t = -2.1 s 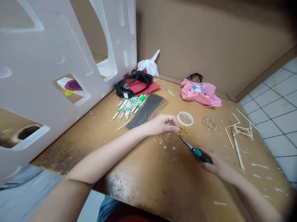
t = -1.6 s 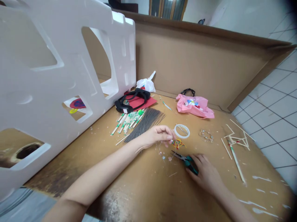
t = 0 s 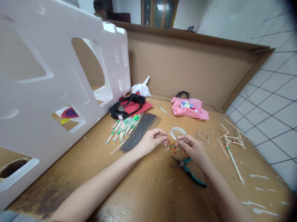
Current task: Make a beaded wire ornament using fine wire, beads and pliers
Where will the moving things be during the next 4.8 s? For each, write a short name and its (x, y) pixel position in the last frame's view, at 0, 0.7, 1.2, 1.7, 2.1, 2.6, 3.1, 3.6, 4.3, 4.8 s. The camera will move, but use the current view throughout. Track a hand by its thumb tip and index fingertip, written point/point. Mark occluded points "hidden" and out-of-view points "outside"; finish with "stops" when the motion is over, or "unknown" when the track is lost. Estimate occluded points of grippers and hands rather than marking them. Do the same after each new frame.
beaded fine wire: (172, 144) (172, 144) (171, 149) (170, 152) (167, 152) (168, 148) (175, 141) (174, 137) (171, 149) (170, 156)
left hand: (169, 138)/(167, 136) (168, 137)/(166, 135) (171, 146)/(171, 138) (169, 143)/(168, 142) (166, 138)/(165, 137) (166, 136)/(166, 136) (173, 146)/(172, 142) (171, 142)/(169, 139) (167, 143)/(168, 141) (166, 148)/(171, 146)
right hand: (178, 140)/(178, 140) (179, 139)/(179, 139) (175, 145)/(174, 149) (175, 144)/(175, 146) (174, 149)/(172, 144) (176, 145)/(175, 142) (180, 140)/(179, 137) (180, 143)/(178, 137) (177, 145)/(175, 139) (173, 148)/(174, 151)

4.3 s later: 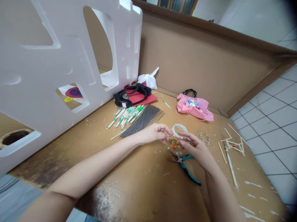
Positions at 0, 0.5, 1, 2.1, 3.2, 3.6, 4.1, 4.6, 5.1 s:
beaded fine wire: (173, 144) (171, 151) (173, 141) (169, 139) (175, 137) (174, 137) (172, 135) stops
left hand: (170, 137)/(171, 136) (168, 142)/(173, 142) (174, 136)/(171, 135) (173, 131)/(169, 133) (172, 129)/(173, 133) (171, 128)/(168, 131) (168, 124)/(165, 127) (168, 126)/(166, 128) (169, 126)/(166, 129)
right hand: (180, 141)/(178, 136) (175, 143)/(175, 147) (181, 137)/(180, 137) (178, 140)/(174, 139) (181, 137)/(182, 134) (184, 137)/(182, 131) (180, 140)/(176, 135) stops

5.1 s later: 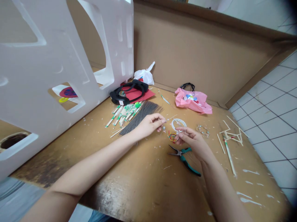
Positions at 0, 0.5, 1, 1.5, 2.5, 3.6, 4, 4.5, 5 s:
beaded fine wire: (171, 129) (170, 130) (169, 131) (168, 132) (166, 133) (165, 135) (165, 132) (167, 132) (168, 134)
right hand: (179, 133)/(175, 130) (177, 135)/(175, 131) (178, 133)/(175, 131) (181, 131)/(177, 131) (179, 143)/(176, 126) (178, 141)/(177, 130) (179, 139)/(178, 125) (181, 135)/(178, 128) (184, 132)/(184, 128)

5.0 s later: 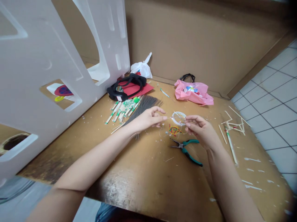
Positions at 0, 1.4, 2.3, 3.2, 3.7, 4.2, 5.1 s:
beaded fine wire: (168, 128) (157, 130) (168, 118) (175, 123) (173, 128) (181, 126) (172, 130)
left hand: (168, 118)/(166, 116) (160, 117)/(161, 122) (167, 108)/(166, 113) (174, 112)/(174, 116) (175, 118)/(175, 118) (174, 118)/(173, 118) (177, 116)/(175, 120)
right hand: (185, 125)/(185, 120) (166, 152)/(164, 155) (192, 124)/(189, 124) (184, 122)/(184, 122) (179, 122)/(180, 125) (186, 115)/(182, 123) (181, 124)/(179, 125)

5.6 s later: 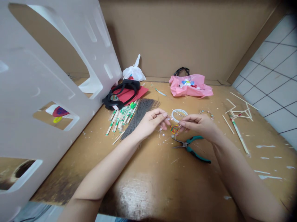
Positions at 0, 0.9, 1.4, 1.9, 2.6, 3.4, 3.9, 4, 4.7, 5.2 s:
beaded fine wire: (169, 131) (173, 129) (173, 129) (171, 132) (171, 133) (172, 131) (172, 132) (173, 130) stops
left hand: (169, 114)/(169, 118) (171, 118)/(171, 118) (170, 118)/(171, 119) (171, 121)/(170, 120) (174, 125)/(171, 124) (172, 123)/(170, 123) (171, 123)/(170, 124) (171, 122)/(169, 123) (172, 125)/(171, 125) (174, 125)/(173, 124)

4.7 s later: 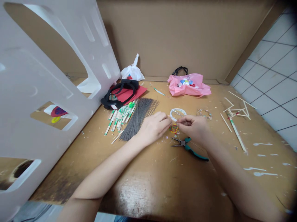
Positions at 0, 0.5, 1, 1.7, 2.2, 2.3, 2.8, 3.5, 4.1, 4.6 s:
beaded fine wire: (173, 131) (173, 130) (172, 130) (169, 133) (169, 136) (170, 136) (172, 131) (173, 130) (171, 128) (173, 124)
left hand: (170, 124)/(170, 124) (172, 124)/(171, 123) (172, 125)/(172, 123) (169, 123)/(170, 122) (168, 127)/(169, 126) (168, 127)/(169, 126) (171, 124)/(170, 122) (171, 120)/(171, 120) (168, 116)/(167, 119) (169, 115)/(169, 118)
right hand: (178, 124)/(177, 125) (179, 124)/(177, 124) (176, 125)/(175, 126) (174, 124)/(176, 124) (173, 126)/(176, 125) (173, 127)/(176, 126) (176, 124)/(179, 123) (177, 123)/(180, 122) (177, 122)/(181, 122) (179, 115)/(177, 119)

